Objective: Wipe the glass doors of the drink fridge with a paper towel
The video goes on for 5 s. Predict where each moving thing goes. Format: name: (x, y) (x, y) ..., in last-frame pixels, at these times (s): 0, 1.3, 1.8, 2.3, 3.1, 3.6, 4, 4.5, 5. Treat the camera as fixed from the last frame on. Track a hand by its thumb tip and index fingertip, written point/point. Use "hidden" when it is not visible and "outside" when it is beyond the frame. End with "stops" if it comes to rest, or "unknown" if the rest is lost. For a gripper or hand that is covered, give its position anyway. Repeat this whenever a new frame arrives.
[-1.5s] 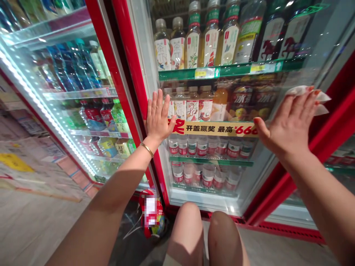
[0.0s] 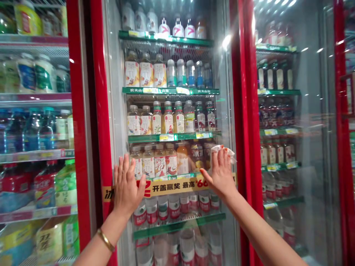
white paper towel: (223, 155) (226, 152) (226, 155) (221, 155) (205, 179) (198, 171) (209, 165) (198, 167) (201, 170)
left hand: (143, 175)/(134, 160) (153, 178)/(148, 163) (151, 178)/(148, 163) (151, 178)/(149, 163) (150, 178)/(149, 163) (151, 178)/(148, 163) (149, 178)/(148, 163) (148, 179)/(148, 163) (149, 184)/(144, 170)
right hand: (200, 170)/(214, 152) (203, 164)/(216, 148) (206, 166)/(214, 149) (203, 169)/(211, 151) (188, 203)/(192, 179) (183, 194)/(186, 172) (189, 183)/(197, 164) (182, 189)/(187, 167) (183, 191)/(191, 169)

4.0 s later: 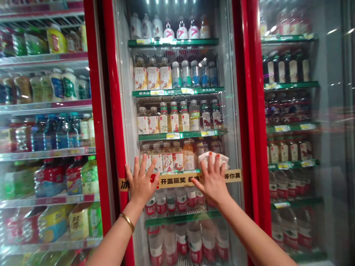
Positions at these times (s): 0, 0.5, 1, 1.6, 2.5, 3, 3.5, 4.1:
white paper towel: (213, 162) (203, 163) (205, 166) (216, 166) (224, 157) (228, 148) (218, 146) (201, 158)
left hand: (157, 173)/(156, 159) (157, 173)/(156, 159) (158, 178)/(153, 165) (160, 180)/(155, 167) (160, 180)/(155, 167) unknown
right hand: (194, 178)/(201, 160) (187, 184)/(191, 163) (189, 185)/(195, 165) (193, 181)/(204, 162) (214, 155)/(218, 142) (205, 150)/(218, 135) (194, 151)/(213, 134) (186, 176)/(192, 153)

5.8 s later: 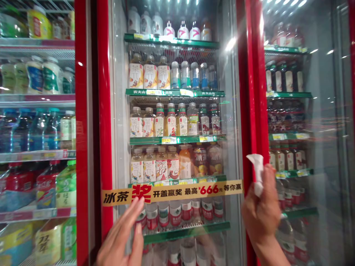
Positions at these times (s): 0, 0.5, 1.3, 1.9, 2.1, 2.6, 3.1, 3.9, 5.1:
white paper towel: (256, 173) (229, 153) (219, 156) (198, 178) (224, 149) (214, 144) (208, 157) (203, 135) (181, 161)
left hand: (139, 226)/(144, 204) (146, 184)/(141, 167) (145, 183)/(141, 167) (143, 185)/(140, 168) (143, 186)/(138, 169) (143, 186)/(139, 169) (144, 186)/(139, 169) (144, 187)/(138, 169) (146, 196)/(138, 176)
right hand: (247, 184)/(261, 165) (203, 170)/(223, 152) (192, 172)/(211, 151) (183, 206)/(187, 175) (197, 160)/(217, 143) (190, 157)/(208, 136) (187, 177)/(200, 153) (179, 153)/(194, 131) (168, 180)/(169, 160)

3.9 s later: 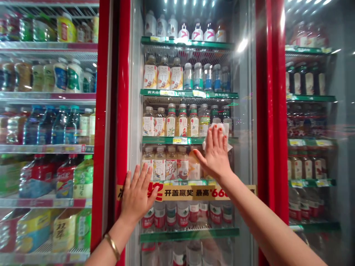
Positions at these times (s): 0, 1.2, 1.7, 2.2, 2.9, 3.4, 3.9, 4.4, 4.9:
white paper towel: (218, 137) (193, 162) (210, 192) (241, 205) (209, 210) (216, 199) (227, 177) (238, 167) (232, 163)
left hand: (156, 186)/(152, 168) (158, 195)/(152, 175) (161, 190)/(157, 173) (161, 189)/(157, 173) (160, 195)/(157, 179) (161, 200)/(158, 184) stops
right hand: (192, 154)/(208, 133) (180, 182)/(181, 161) (192, 210)/(197, 187) (219, 213)/(231, 197) (197, 232)/(198, 207) (200, 217)/(202, 194) (209, 190)/(217, 171) (215, 179)/(229, 162) (209, 173)/(224, 156)

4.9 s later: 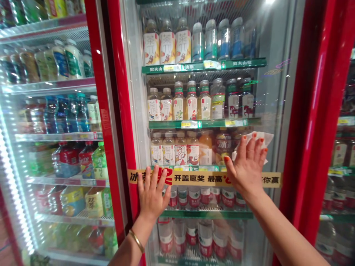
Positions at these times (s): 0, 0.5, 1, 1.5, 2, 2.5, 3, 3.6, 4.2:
white paper towel: (254, 147) (247, 153) (222, 161) (223, 156) (219, 161) (191, 158) (184, 144) (169, 139) (164, 135)
right hand: (223, 158)/(243, 140) (219, 166)/(236, 148) (200, 180)/(209, 160) (200, 175)/(210, 155) (202, 184)/(208, 162) (181, 185)/(182, 159) (175, 167)/(173, 145) (159, 160)/(156, 141) (151, 159)/(151, 136)

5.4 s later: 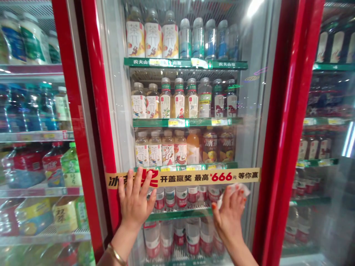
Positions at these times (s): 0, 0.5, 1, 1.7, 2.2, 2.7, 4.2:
white paper towel: (234, 194) (248, 178) (238, 168) (185, 179) (203, 196) (218, 204) (240, 142)
right hand: (210, 200)/(224, 186) (222, 186)/(241, 174) (212, 177)/(230, 164) (174, 202)/(171, 182) (187, 216)/(187, 196) (201, 215)/(205, 198) (213, 151)/(230, 134)

